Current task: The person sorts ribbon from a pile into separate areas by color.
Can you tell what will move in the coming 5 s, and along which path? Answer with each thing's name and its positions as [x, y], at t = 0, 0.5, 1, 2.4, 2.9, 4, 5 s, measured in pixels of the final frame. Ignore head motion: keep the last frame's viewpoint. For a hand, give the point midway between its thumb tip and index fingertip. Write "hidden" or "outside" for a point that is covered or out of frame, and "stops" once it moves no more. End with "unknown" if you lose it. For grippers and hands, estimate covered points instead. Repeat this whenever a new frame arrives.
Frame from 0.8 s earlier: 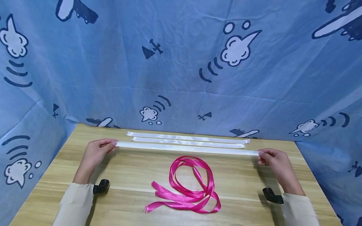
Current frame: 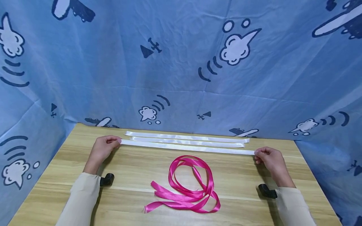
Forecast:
left hand: [128, 140] [128, 141] [129, 140] [146, 134] [168, 139] [193, 154] [198, 162]
right hand: [261, 152] [260, 151] [260, 151] [255, 143] [233, 146] [204, 157] [203, 159]

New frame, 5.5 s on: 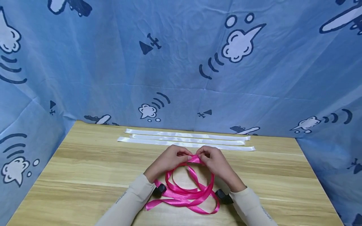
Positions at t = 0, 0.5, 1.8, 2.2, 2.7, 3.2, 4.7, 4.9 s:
pink satin ribbon: [193, 159] [193, 159] [192, 156] [190, 155] [187, 153] [185, 152] [180, 151] [179, 151]
left hand: [198, 157] [196, 156] [177, 156] [166, 154] [149, 150] [135, 148] [97, 144] [93, 144]
right hand: [204, 156] [205, 157] [220, 156] [229, 155] [241, 152] [248, 152] [271, 154] [273, 154]

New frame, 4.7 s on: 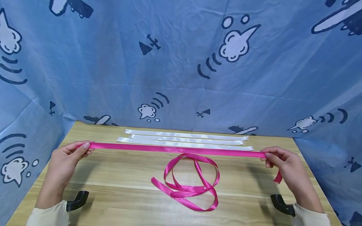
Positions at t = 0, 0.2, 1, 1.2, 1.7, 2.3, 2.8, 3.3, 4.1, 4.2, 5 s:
left hand: [97, 142] [94, 142] [94, 142] [97, 142] [106, 140] [108, 148] [108, 150] [108, 149] [113, 142] [118, 141] [173, 145]
right hand: [268, 152] [270, 152] [272, 151] [271, 151] [266, 153] [264, 160] [266, 162] [265, 159] [273, 155] [269, 155] [232, 159]

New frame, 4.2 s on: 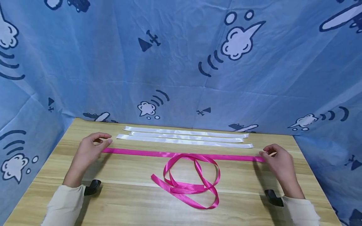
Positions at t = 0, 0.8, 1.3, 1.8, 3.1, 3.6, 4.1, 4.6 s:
left hand: [118, 139] [173, 143] [198, 151] [207, 154] [206, 162] [196, 163] [181, 159] [170, 163]
right hand: [269, 152] [232, 157] [218, 161] [215, 163] [221, 156] [229, 156] [238, 155] [238, 161]

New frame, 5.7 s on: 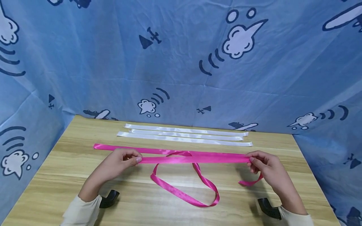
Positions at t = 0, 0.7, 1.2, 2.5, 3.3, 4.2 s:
pink satin ribbon: [193, 159] [188, 153] [185, 151] [181, 146] [180, 148] [180, 154]
left hand: [148, 160] [128, 150] [117, 146] [100, 139] [105, 139] [107, 147]
right hand: [253, 157] [265, 153] [268, 152] [275, 150] [268, 151] [268, 158]

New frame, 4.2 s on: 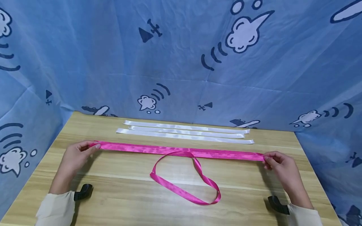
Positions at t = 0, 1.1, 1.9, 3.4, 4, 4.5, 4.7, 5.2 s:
pink satin ribbon: [219, 195] [219, 195] [219, 195] [219, 195] [219, 195] [192, 162] [190, 162] [188, 165]
left hand: [107, 144] [110, 148] [111, 149] [144, 150] [171, 156] [179, 158] [180, 160] [182, 164]
right hand: [269, 156] [269, 159] [269, 160] [239, 159] [204, 159] [195, 162] [195, 164] [195, 165]

